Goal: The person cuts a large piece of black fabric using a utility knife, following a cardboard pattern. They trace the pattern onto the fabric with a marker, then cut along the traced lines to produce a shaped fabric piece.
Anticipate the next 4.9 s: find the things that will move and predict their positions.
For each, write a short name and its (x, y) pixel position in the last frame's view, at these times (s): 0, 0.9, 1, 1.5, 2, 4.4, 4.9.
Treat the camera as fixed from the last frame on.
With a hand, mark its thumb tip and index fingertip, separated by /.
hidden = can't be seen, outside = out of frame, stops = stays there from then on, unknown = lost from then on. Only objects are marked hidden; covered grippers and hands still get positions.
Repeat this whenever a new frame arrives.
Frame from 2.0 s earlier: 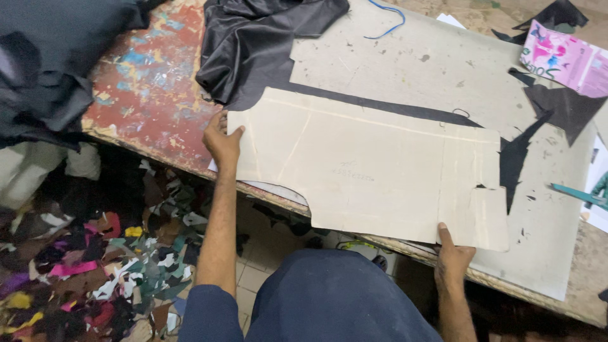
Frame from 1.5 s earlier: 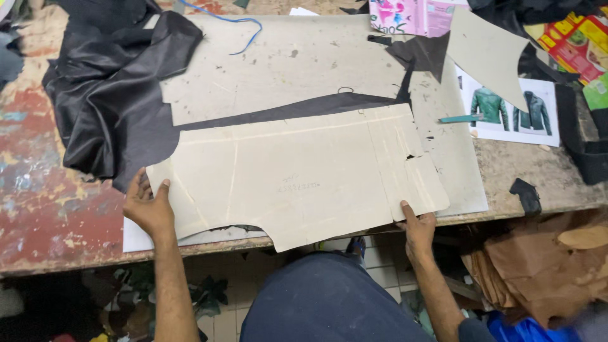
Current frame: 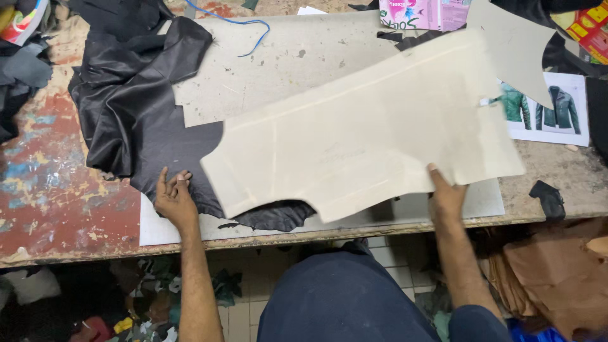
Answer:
large cardboard pattern: (361, 135) (539, 36) (527, 27) outside stops
left hand: (181, 177)/(167, 167) (327, 138)/(291, 122) (392, 144)/(363, 115) (346, 152)/(327, 122) (177, 173)/(142, 174) unknown
right hand: (428, 169)/(452, 156) (567, 90)/(591, 87) (554, 74)/(573, 70) (406, 154)/(407, 123) (400, 155)/(404, 124) (424, 143)/(431, 116) (590, 87)/(584, 63)

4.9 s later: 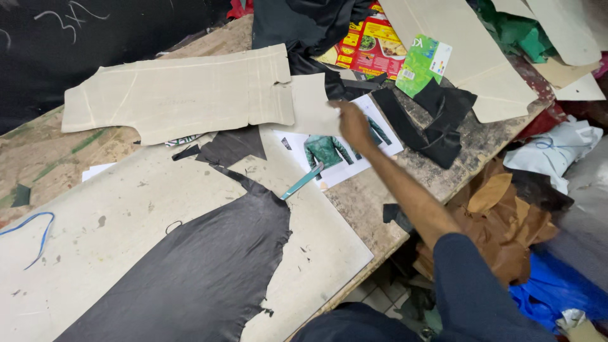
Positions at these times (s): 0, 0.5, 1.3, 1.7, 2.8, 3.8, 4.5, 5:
small narrow cardboard pattern: (350, 76) (344, 71) (353, 87) (380, 1) (181, 270) (173, 272) stops
right hand: (345, 116)/(326, 104) (349, 90)/(342, 69) (355, 84)/(353, 83) outside (228, 251)/(228, 230) (255, 232)/(240, 222) (254, 229)/(242, 220) (250, 228)/(240, 218)

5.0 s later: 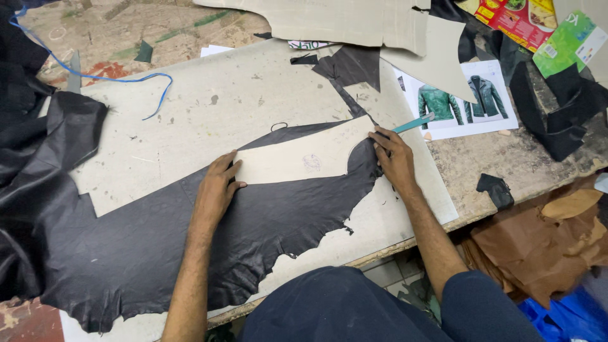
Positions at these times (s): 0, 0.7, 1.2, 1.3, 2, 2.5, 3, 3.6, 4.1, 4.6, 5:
small narrow cardboard pattern: (304, 157) (304, 158) (307, 157) (308, 156) (306, 157) (297, 160) (302, 158) (302, 162) (320, 153) (310, 152) (315, 154)
small pale marking chalk: (427, 137) (427, 137) (427, 137) (427, 137) (427, 137) (427, 137) (427, 137) (439, 140) (244, 152) (235, 157) (253, 155)
left hand: (245, 185)/(241, 160) (244, 186)/(237, 163) (265, 188)/(257, 155) (272, 187)/(263, 152) (277, 185)/(276, 150) (328, 157)/(342, 143) (337, 157)/(360, 140) (326, 171)/(336, 161) (288, 179)/(258, 166) (303, 181)/(258, 168) (306, 184)/(257, 170)
right hand: (376, 146)/(370, 133) (375, 147)/(367, 133) (380, 146)/(368, 133) (381, 147)/(369, 133) (382, 149)/(369, 134) (382, 149)/(371, 134) (469, 145)/(462, 129) (436, 137)/(441, 130) (252, 154)/(247, 148) (238, 157)/(234, 152) (261, 156)/(254, 153)

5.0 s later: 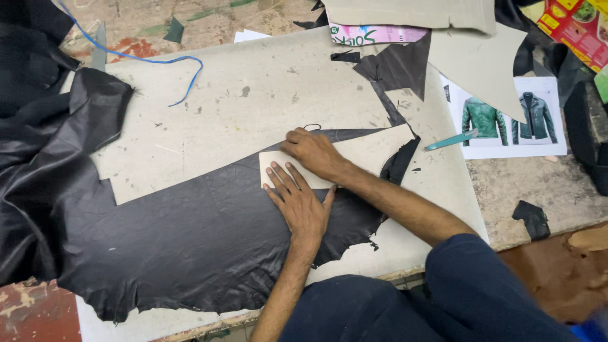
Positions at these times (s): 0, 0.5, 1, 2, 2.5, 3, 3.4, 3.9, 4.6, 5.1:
small narrow cardboard pattern: (350, 157) (336, 161) (332, 156) (325, 161) (322, 160) (320, 163) stops
small pale marking chalk: (280, 148) (405, 120) (391, 146) (407, 116) (417, 143) (428, 146) (442, 137) (415, 145) (383, 171) (382, 211)
left hand: (336, 188)/(286, 167) (336, 185)/(288, 166) (337, 179)/(326, 155) (371, 160)/(401, 129) (368, 154)/(404, 128) (367, 157)/(406, 132) (367, 154)/(407, 134) (367, 156)/(409, 135) (375, 172)/(407, 136) (366, 160)/(408, 134)
right hand: (292, 152)/(284, 147) (415, 125)/(406, 119) (396, 151)/(396, 136) (408, 120)/(412, 116) (420, 144)/(423, 142) (437, 160)/(432, 143) (444, 145)/(446, 135) (423, 143)/(421, 142) (385, 168)/(386, 165) (381, 212)/(384, 207)

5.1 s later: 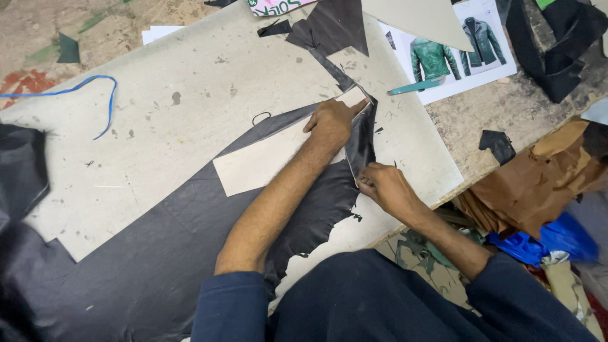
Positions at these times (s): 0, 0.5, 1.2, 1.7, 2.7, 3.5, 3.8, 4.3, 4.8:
small narrow cardboard pattern: (280, 152) (283, 148) (290, 149) (285, 151) (312, 149) (304, 158) stops
small pale marking chalk: (359, 181) (380, 173) (364, 172) (356, 174) (238, 209) (265, 197) (289, 192) (309, 181) (299, 188)
left hand: (331, 134)/(365, 96) (331, 122)/(359, 100) (334, 163)/(340, 134) (333, 164)/(337, 135) (279, 158)/(312, 153) (268, 164)/(306, 150) stops
right hand: (358, 184)/(360, 179) (380, 180)/(380, 171) (367, 176)/(367, 166) (356, 178)/(359, 171) (246, 207)/(238, 203) (276, 198)/(265, 195) (300, 189)/(290, 186) (316, 179)/(308, 177) (308, 187)/(300, 182)

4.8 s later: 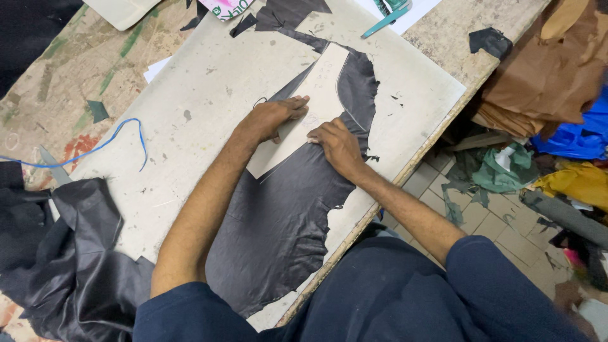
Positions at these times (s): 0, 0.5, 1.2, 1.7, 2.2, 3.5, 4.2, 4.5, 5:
small pale marking chalk: (312, 141) (303, 143) (291, 162) (246, 168) hidden (306, 151) (308, 149) (283, 158) (335, 139)
left hand: (277, 137)/(308, 110) (277, 137)/(307, 109) (284, 131)/(307, 109) (290, 134)/(311, 107) (297, 127)/(316, 103) (271, 130)/(298, 111) (270, 136)/(298, 113) (272, 135)/(299, 112) (268, 140)/(299, 111)
right hand: (319, 138)/(310, 135) (311, 141)/(302, 140) (293, 160)/(291, 156) (247, 170)/(247, 163) (241, 158)/(245, 156) (316, 147)/(307, 147) (319, 146)/(309, 142) (286, 159)/(282, 156) (346, 137)/(337, 133)

